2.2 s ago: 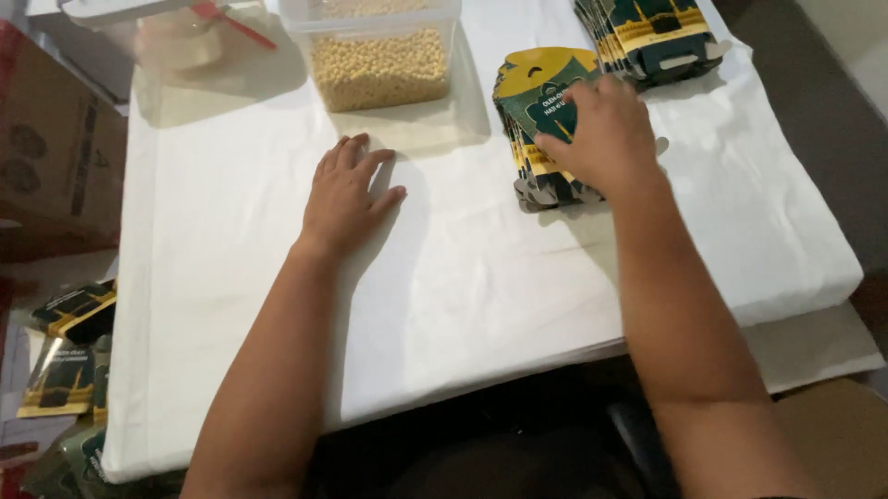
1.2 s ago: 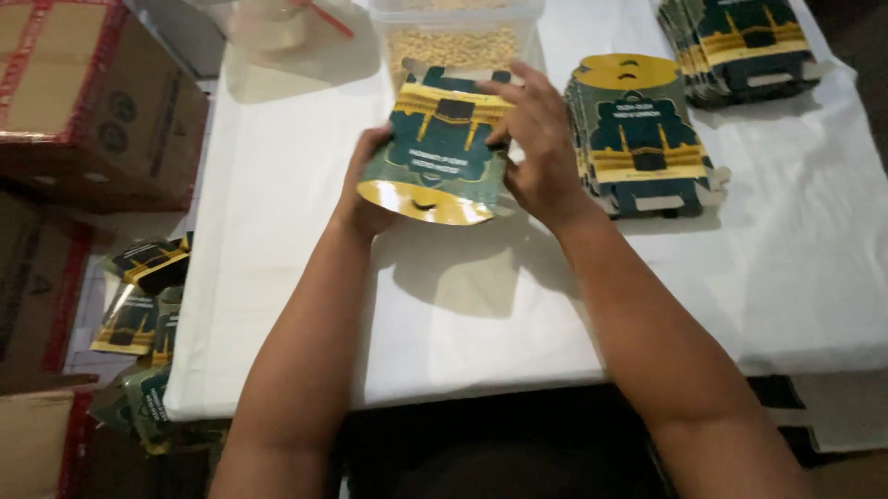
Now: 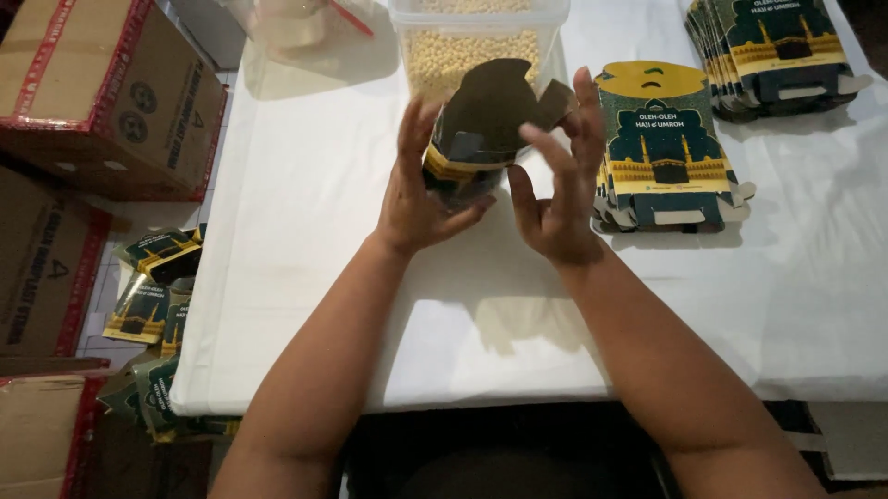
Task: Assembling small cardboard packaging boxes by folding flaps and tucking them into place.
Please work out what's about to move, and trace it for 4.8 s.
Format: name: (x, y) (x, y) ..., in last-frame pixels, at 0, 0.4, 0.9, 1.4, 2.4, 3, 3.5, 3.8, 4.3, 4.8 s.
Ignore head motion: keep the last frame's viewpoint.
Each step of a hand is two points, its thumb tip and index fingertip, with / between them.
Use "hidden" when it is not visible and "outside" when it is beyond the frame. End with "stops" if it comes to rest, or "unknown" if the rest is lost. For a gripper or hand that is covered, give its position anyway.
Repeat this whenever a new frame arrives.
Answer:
green and yellow cardboard gift box: (479, 139) (483, 151) (470, 141) (468, 133) (481, 137) (525, 120) (490, 125) (489, 120) (475, 115) (495, 143)
left hand: (490, 194)/(415, 99) (455, 184)/(469, 154) (445, 163)/(444, 140) (488, 212)/(494, 141) (484, 202)/(479, 175) (492, 180)/(496, 144) (491, 191)/(492, 164) (487, 187)/(485, 168) (480, 164)/(443, 128) (468, 161)/(456, 144)
right hand: (517, 164)/(525, 130) (505, 168)/(492, 143) (531, 167)/(514, 139) (498, 214)/(518, 159) (493, 197)/(500, 167) (539, 141)/(530, 137) (506, 183)/(516, 165) (495, 177)/(485, 167) (480, 220)/(468, 160) (520, 164)/(526, 141)

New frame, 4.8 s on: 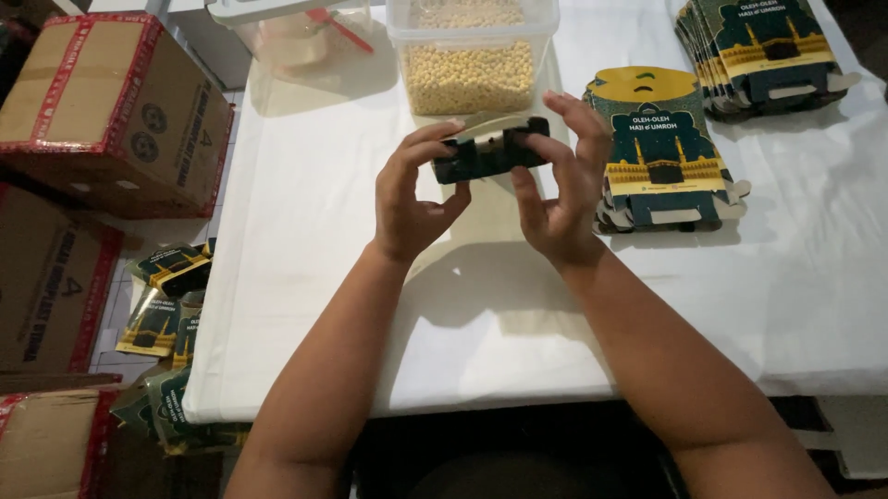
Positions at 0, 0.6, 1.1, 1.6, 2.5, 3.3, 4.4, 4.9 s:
green and yellow cardboard gift box: (490, 150) (489, 149) (490, 150) (475, 148) (478, 136) (490, 167) (486, 153) (495, 134)
left hand: (466, 168)/(453, 152) (496, 184)/(483, 156) (491, 182)/(480, 158) (483, 173)/(488, 157) (463, 163)/(444, 132) (506, 215)/(488, 175) (505, 198)/(480, 157) (501, 193)/(498, 127)
right hand: (514, 169)/(519, 147) (491, 163)/(503, 167) (504, 166)/(502, 159) (498, 166)/(496, 133) (502, 159)/(513, 134) (526, 211)/(507, 148) (493, 168)/(512, 110) (475, 183)/(529, 94)

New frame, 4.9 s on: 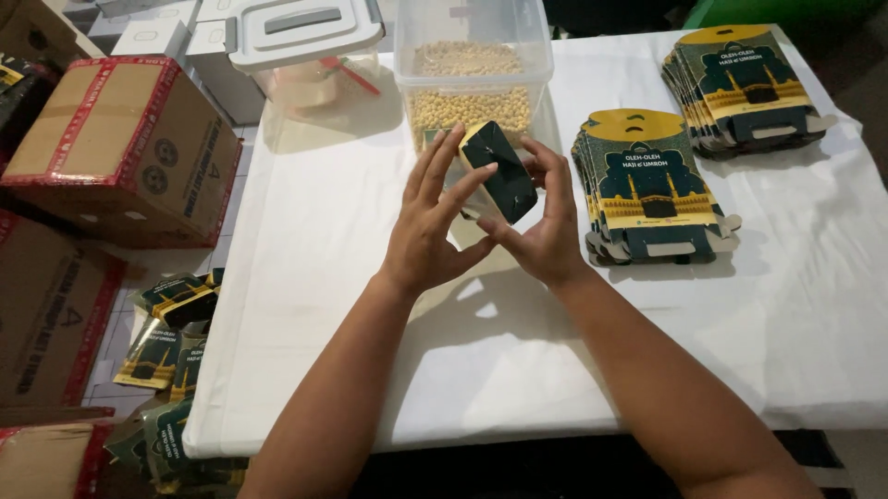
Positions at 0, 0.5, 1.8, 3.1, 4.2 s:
green and yellow cardboard gift box: (495, 173) (479, 187) (491, 167) (477, 203) (470, 200)
left hand: (502, 228)/(498, 168) (472, 215)/(450, 155) (441, 179)/(382, 139) (482, 226)/(467, 155) (442, 204)/(445, 153)
right hand: (477, 220)/(526, 137) (497, 221)/(516, 148) (510, 189)/(577, 130) (501, 226)/(484, 211) (473, 219)/(463, 204)

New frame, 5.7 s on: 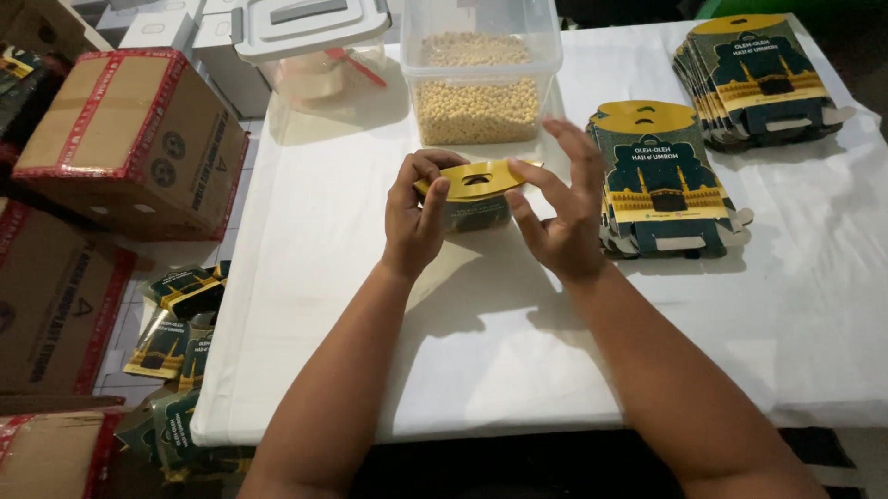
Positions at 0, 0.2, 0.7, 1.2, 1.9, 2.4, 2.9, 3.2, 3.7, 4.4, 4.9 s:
green and yellow cardboard gift box: (475, 191) (471, 186) (475, 156) (434, 180) (189, 367) (189, 357) stops
green and yellow cardboard gift box: (660, 176) (660, 176) (660, 176) (660, 176) (660, 176) (660, 176) (660, 176) (660, 176) (655, 163) (474, 197) (473, 147)
left hand: (440, 179)/(439, 184) (428, 175)/(435, 173) (453, 190)/(430, 143) (418, 211)/(381, 160) (189, 370)/(164, 348) (223, 347)/(216, 340) (419, 206)/(421, 168) (506, 238)/(508, 203) (503, 240)/(505, 208) (442, 179)/(454, 175) (455, 190)/(434, 149)
right hand: (511, 192)/(507, 166) (497, 201)/(514, 144) (499, 179)/(513, 148) (487, 216)/(484, 206) (479, 237)/(475, 222) (480, 237)/(478, 220) (536, 176)/(542, 166) (605, 186)/(658, 156) (642, 182)/(655, 190) (501, 178)/(500, 175) (501, 196)/(501, 161)

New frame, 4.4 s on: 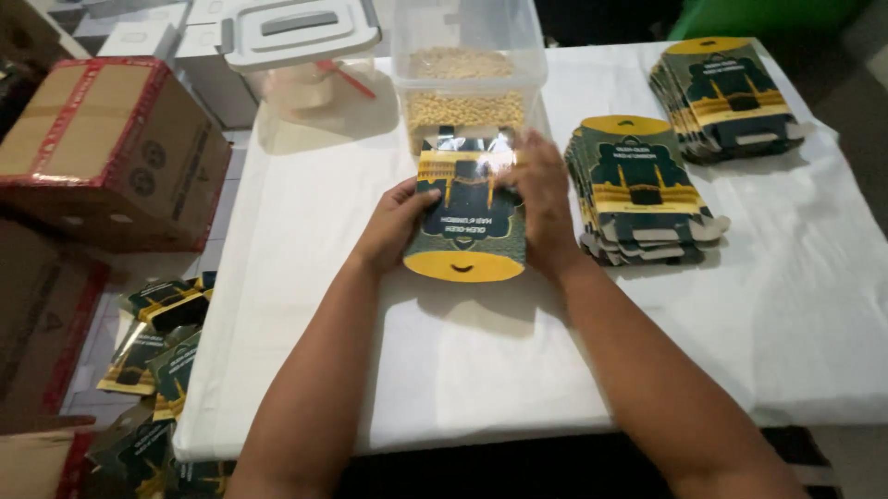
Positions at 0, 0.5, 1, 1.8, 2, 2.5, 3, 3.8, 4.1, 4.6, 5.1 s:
green and yellow cardboard gift box: (469, 205) (468, 157) (479, 176) (480, 183) (485, 187) (478, 193) (468, 171) (483, 176) (481, 173) (469, 184) (512, 168)
left hand: (438, 187)/(449, 184) (454, 198)/(432, 158) (482, 239)/(441, 161) (506, 239)/(438, 146) (479, 237)/(475, 198) (454, 212)/(456, 197) (458, 190)/(470, 168) (489, 227)/(490, 204) (486, 226)/(485, 209) (455, 211)/(390, 137) (497, 219)/(494, 181)
right hand: (497, 186)/(496, 183) (497, 203)/(496, 169) (507, 206)/(517, 162) (505, 200)/(511, 168) (503, 203)/(499, 167) (509, 204)/(508, 178) (501, 221)/(508, 186) (492, 212)/(505, 201) (488, 217)/(501, 199) (494, 218)/(524, 194) (523, 191)/(517, 184)

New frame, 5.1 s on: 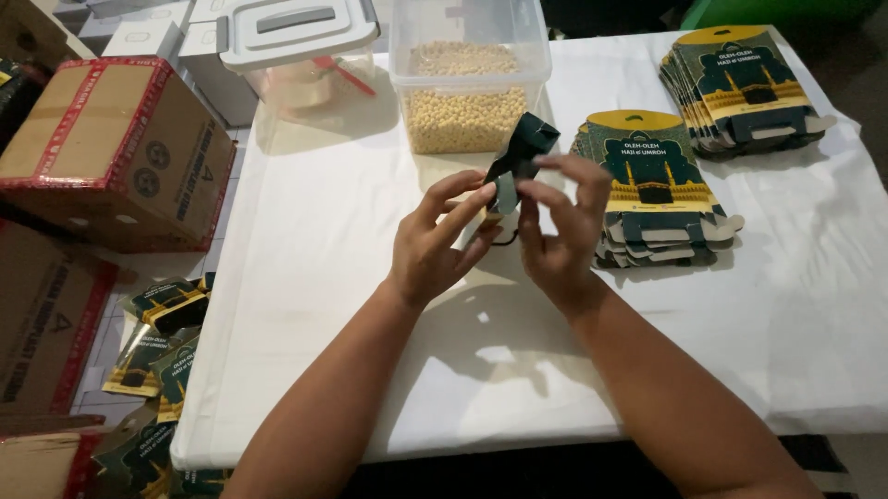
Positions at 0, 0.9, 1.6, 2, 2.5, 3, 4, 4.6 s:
green and yellow cardboard gift box: (513, 169) (494, 169) (476, 168) (483, 176) (480, 184) (491, 191) (469, 191) (462, 187)
left hand: (497, 224)/(492, 186) (488, 221)/(487, 197) (484, 217)/(450, 181) (460, 206)/(438, 187) (456, 210)/(440, 194) (475, 220)/(474, 197) (463, 208)/(471, 188) (479, 215)/(478, 202)
right hand: (524, 196)/(517, 188) (497, 211)/(493, 195) (487, 250)/(488, 189) (530, 222)/(573, 164) (541, 197)/(520, 183) (487, 206)/(498, 198) (511, 198)/(491, 165) (484, 209)/(483, 190)

